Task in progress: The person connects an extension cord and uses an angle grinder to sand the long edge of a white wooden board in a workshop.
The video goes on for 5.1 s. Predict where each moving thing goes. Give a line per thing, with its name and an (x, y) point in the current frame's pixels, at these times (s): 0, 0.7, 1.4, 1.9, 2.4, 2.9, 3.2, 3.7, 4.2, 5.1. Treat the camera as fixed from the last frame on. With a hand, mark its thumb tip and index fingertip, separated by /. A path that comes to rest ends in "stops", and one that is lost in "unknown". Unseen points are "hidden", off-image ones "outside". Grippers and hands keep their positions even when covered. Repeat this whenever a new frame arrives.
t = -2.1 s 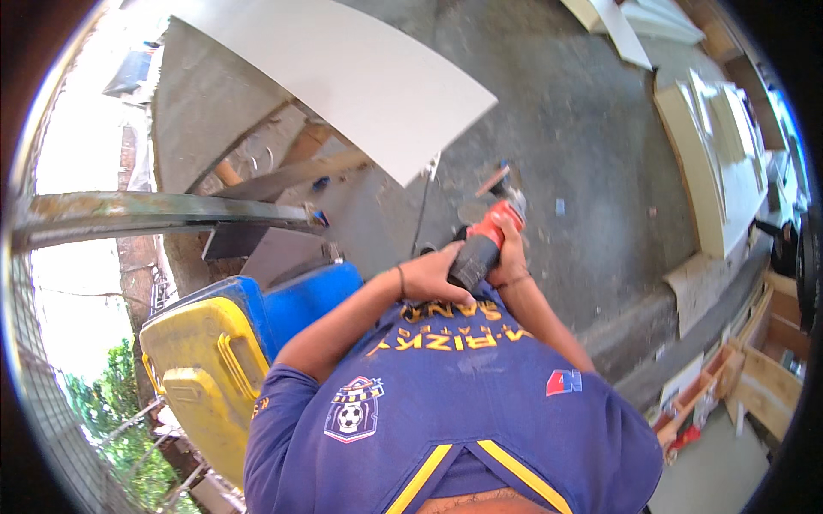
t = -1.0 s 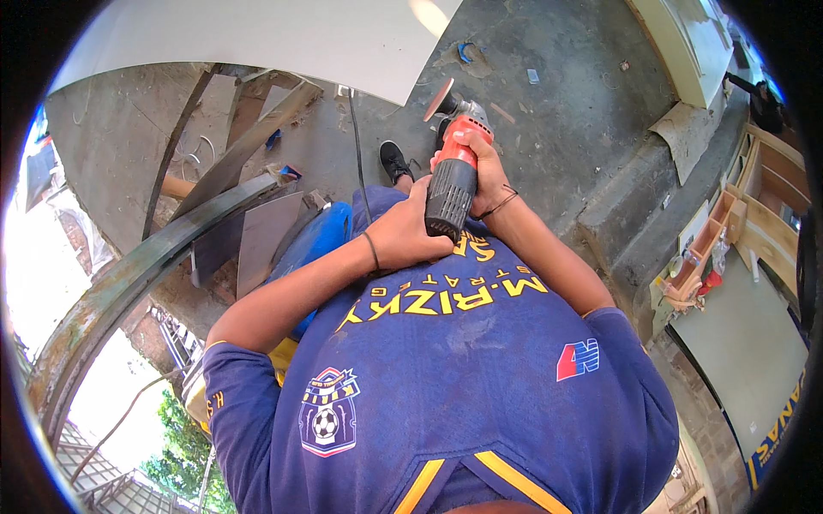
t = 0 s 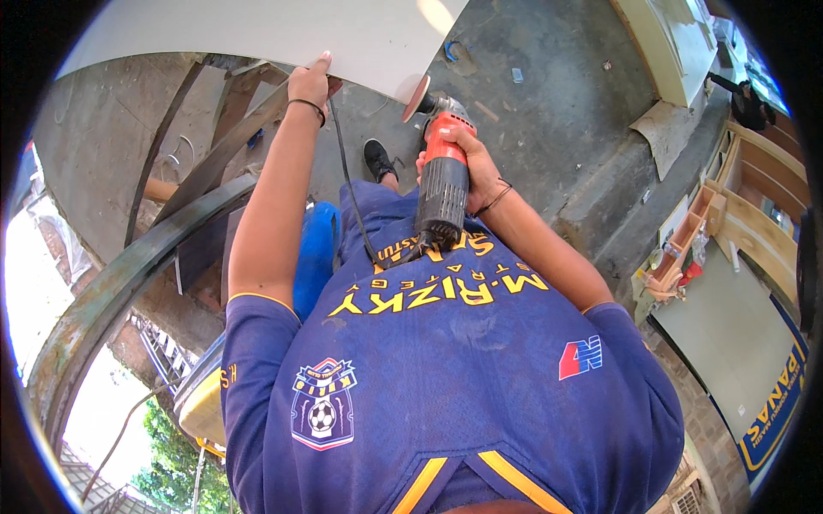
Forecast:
red and black angle grinder: (445, 164) (449, 150) (458, 126) (468, 100) (475, 82) (484, 65) (489, 56) (497, 45) (511, 30) (571, 103)
long white wooden board: (244, 23) (244, 23) (244, 23) (244, 23) (244, 23) (244, 23) (244, 23) (244, 23) (244, 23) outside
left hand: (329, 53)/(332, 58) (330, 54)/(331, 56) (325, 58)/(326, 64) (322, 59)/(326, 63) (321, 63)/(325, 72) (320, 69)/(322, 76) (320, 70)/(325, 75) (321, 71)/(325, 79) (318, 70)/(299, 83) (448, 14)/outside
right hand: (445, 131)/(428, 142) (450, 120)/(433, 132) (459, 96)/(440, 111) (467, 76)/(454, 89) (475, 59)/(460, 70) (486, 42)/(470, 55) (491, 33)/(477, 45) (498, 20)/(483, 32) (514, 7)/(496, 18) (588, 88)/(566, 85)

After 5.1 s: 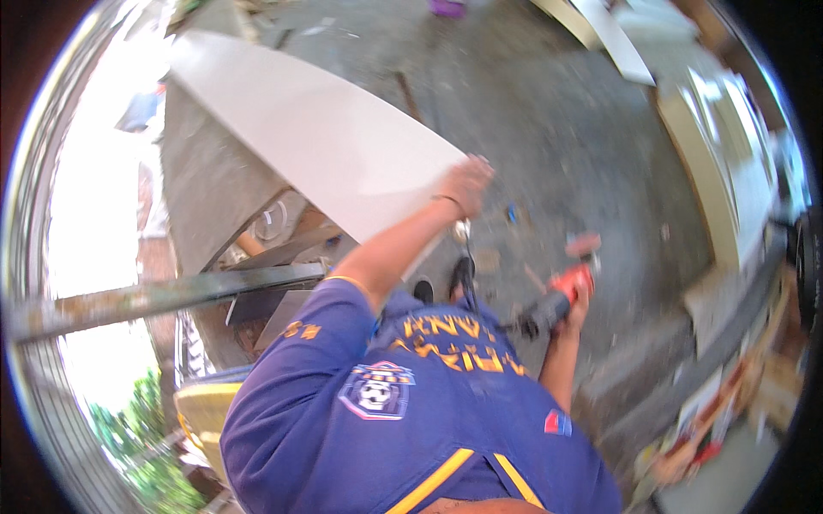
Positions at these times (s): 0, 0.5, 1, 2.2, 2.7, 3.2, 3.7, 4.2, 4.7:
red and black angle grinder: (563, 293) (576, 284) (572, 252) (553, 242) (526, 231) (541, 256) (518, 240) (527, 242) (554, 256)
long white wooden board: (315, 128) (266, 136) (265, 143) (257, 142) (244, 139) (249, 147) (238, 144) (222, 156) (234, 157)
left hand: (475, 196)/(485, 171) (460, 237)/(462, 221) (306, 259)/(299, 272) (285, 269)/(291, 277) (271, 257)/(277, 264) (266, 276)/(272, 282) (252, 259)/(258, 268) (339, 209)/(302, 193) (370, 230)/(335, 207)
right hand: (581, 280)/(566, 274) (595, 268)/(577, 265) (586, 237)/(572, 233) (564, 226)/(554, 223) (534, 211)/(527, 208) (554, 238)/(541, 235) (530, 222)/(522, 219) (540, 225)/(529, 223) (566, 239)/(555, 235)

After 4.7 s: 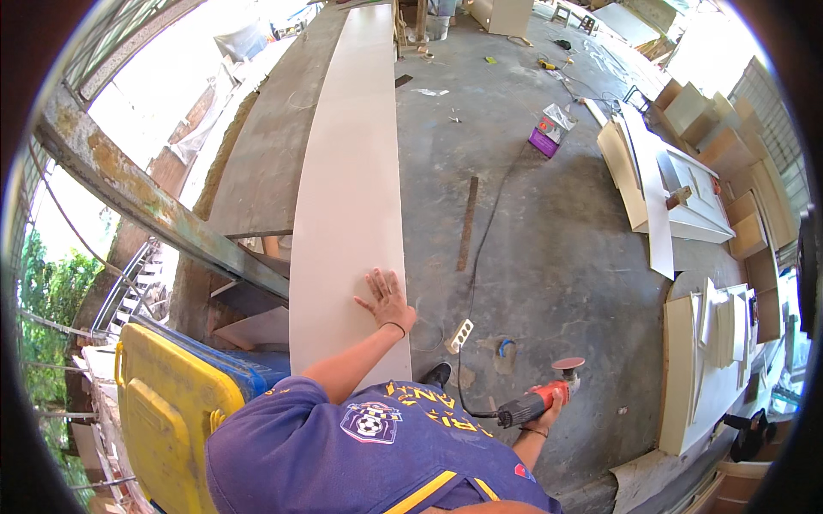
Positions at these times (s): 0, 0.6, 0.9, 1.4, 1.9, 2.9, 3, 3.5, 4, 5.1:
red and black angle grinder: (541, 400) (524, 386) (512, 385) (538, 380) (495, 363) (429, 389) (428, 390) (425, 387) (425, 377) (422, 332)
long white wooden board: (352, 173) (345, 161) (346, 157) (342, 226) stops
left hand: (406, 308)/(389, 271) (390, 275)/(377, 241) (389, 267)/(376, 235) (390, 281)/(373, 256) (361, 355)/(347, 334) (359, 353)/(348, 337) (359, 353)/(348, 337) (359, 353)/(348, 338) (359, 354)/(348, 339) (363, 345)/(356, 332)
right hand: (558, 391)/(549, 384) (543, 380)/(535, 371) (533, 379)/(523, 371) (553, 369)/(543, 363) (492, 352)/(487, 354) (418, 380)/(420, 384) (417, 380)/(419, 385) (415, 377)/(417, 382) (413, 366)/(415, 372) (412, 318)/(413, 326)

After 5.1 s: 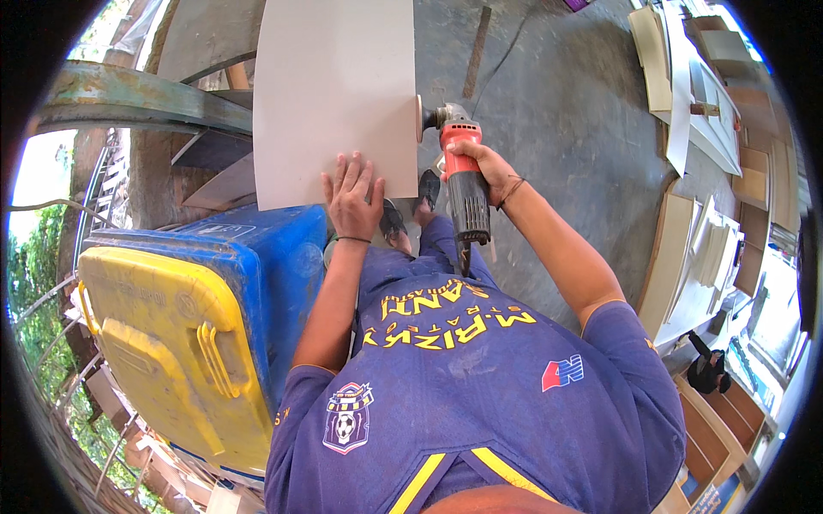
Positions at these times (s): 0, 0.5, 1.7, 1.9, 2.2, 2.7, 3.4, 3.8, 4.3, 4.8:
red and black angle grinder: (463, 164) (462, 126) (461, 78) (462, 94) (461, 131) (461, 110) (457, 62) (457, 39) (455, 13) outside
left hand: (380, 181)/(369, 165) (384, 177)/(374, 160) (385, 181)/(375, 164) (382, 182)/(375, 164) (381, 181)/(377, 160) (394, 180)/(377, 159) (418, 160)/(387, 134) (420, 138)/(396, 112) (418, 106)/(404, 81) (416, 72)/(406, 50)
right hand: (453, 147)/(448, 156) (451, 108)/(446, 118) (449, 57)/(443, 71) (450, 77)/(445, 89) (449, 112)/(446, 121) (449, 90)/(445, 100) (446, 41)/(441, 56) (445, 18)/(440, 36) outside/(438, 12) outside

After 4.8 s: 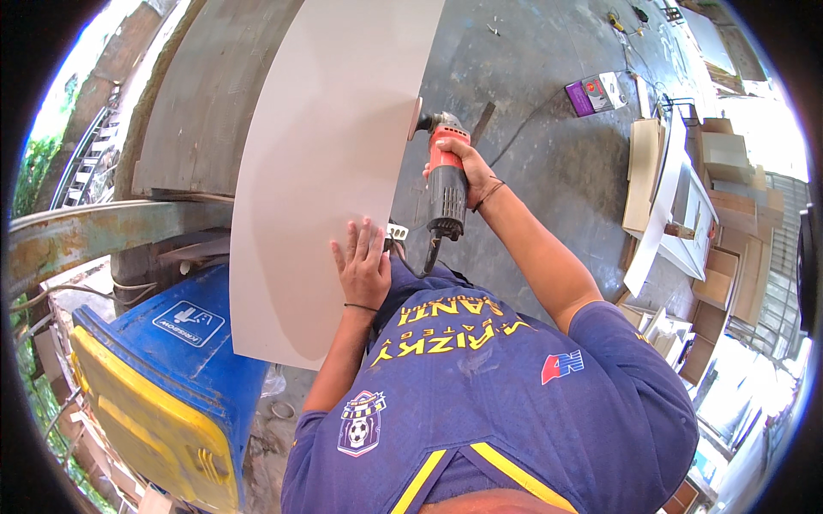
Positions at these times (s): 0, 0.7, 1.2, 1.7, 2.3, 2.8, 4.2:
red and black angle grinder: (447, 166) (456, 125) (464, 87) (471, 54) (525, 82) (530, 92) (475, 48)
white extension cord power strip: (396, 233) (396, 233) (396, 233) (396, 233) (396, 233) (457, 97) hidden
left hand: (383, 256)/(379, 229) (393, 213)/(391, 186) (400, 176)/(399, 149) (400, 172)/(397, 145) (404, 123)/(395, 99) (410, 59)/(407, 48) (391, 21)/(389, 11)
right hand: (441, 143)/(433, 155) (450, 100)/(441, 116) (457, 65)/(449, 81) (465, 32)/(456, 48) (529, 61)/(510, 72) (534, 72)/(516, 83) (468, 28)/(459, 45)

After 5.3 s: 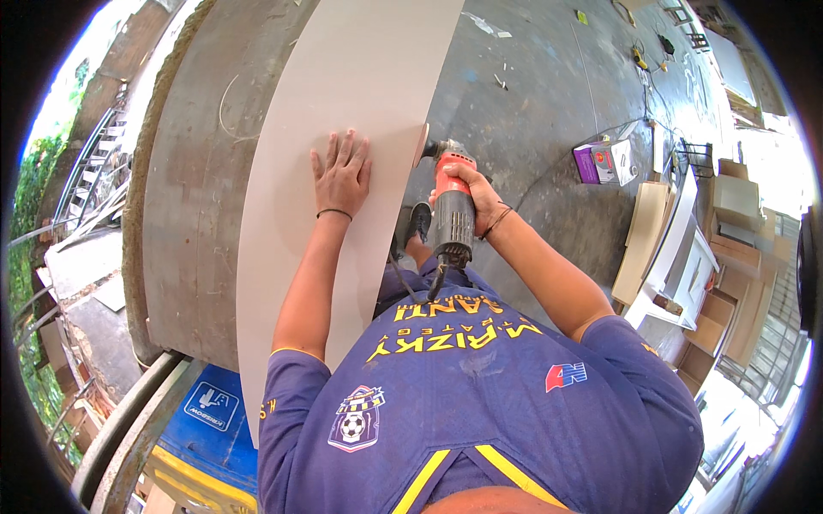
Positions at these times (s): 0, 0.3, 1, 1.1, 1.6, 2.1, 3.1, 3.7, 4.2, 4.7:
red and black angle grinder: (454, 193) (460, 168) (471, 121) (474, 114) (489, 80) (506, 142) (480, 107) (480, 95) (481, 86) (485, 83)
white extension cord power strip: hidden hidden hidden hidden hidden (445, 163) (443, 124) stops
left hand: (366, 162)/(365, 141) (366, 165)/(365, 143) (363, 168)/(363, 147) (363, 168)/(362, 147) (362, 172)/(355, 150) (401, 194)/(399, 159) (381, 102)/(370, 86) unknown
right hand: (449, 167)/(438, 182) (455, 142)/(444, 160) (466, 99)/(453, 119) unknown

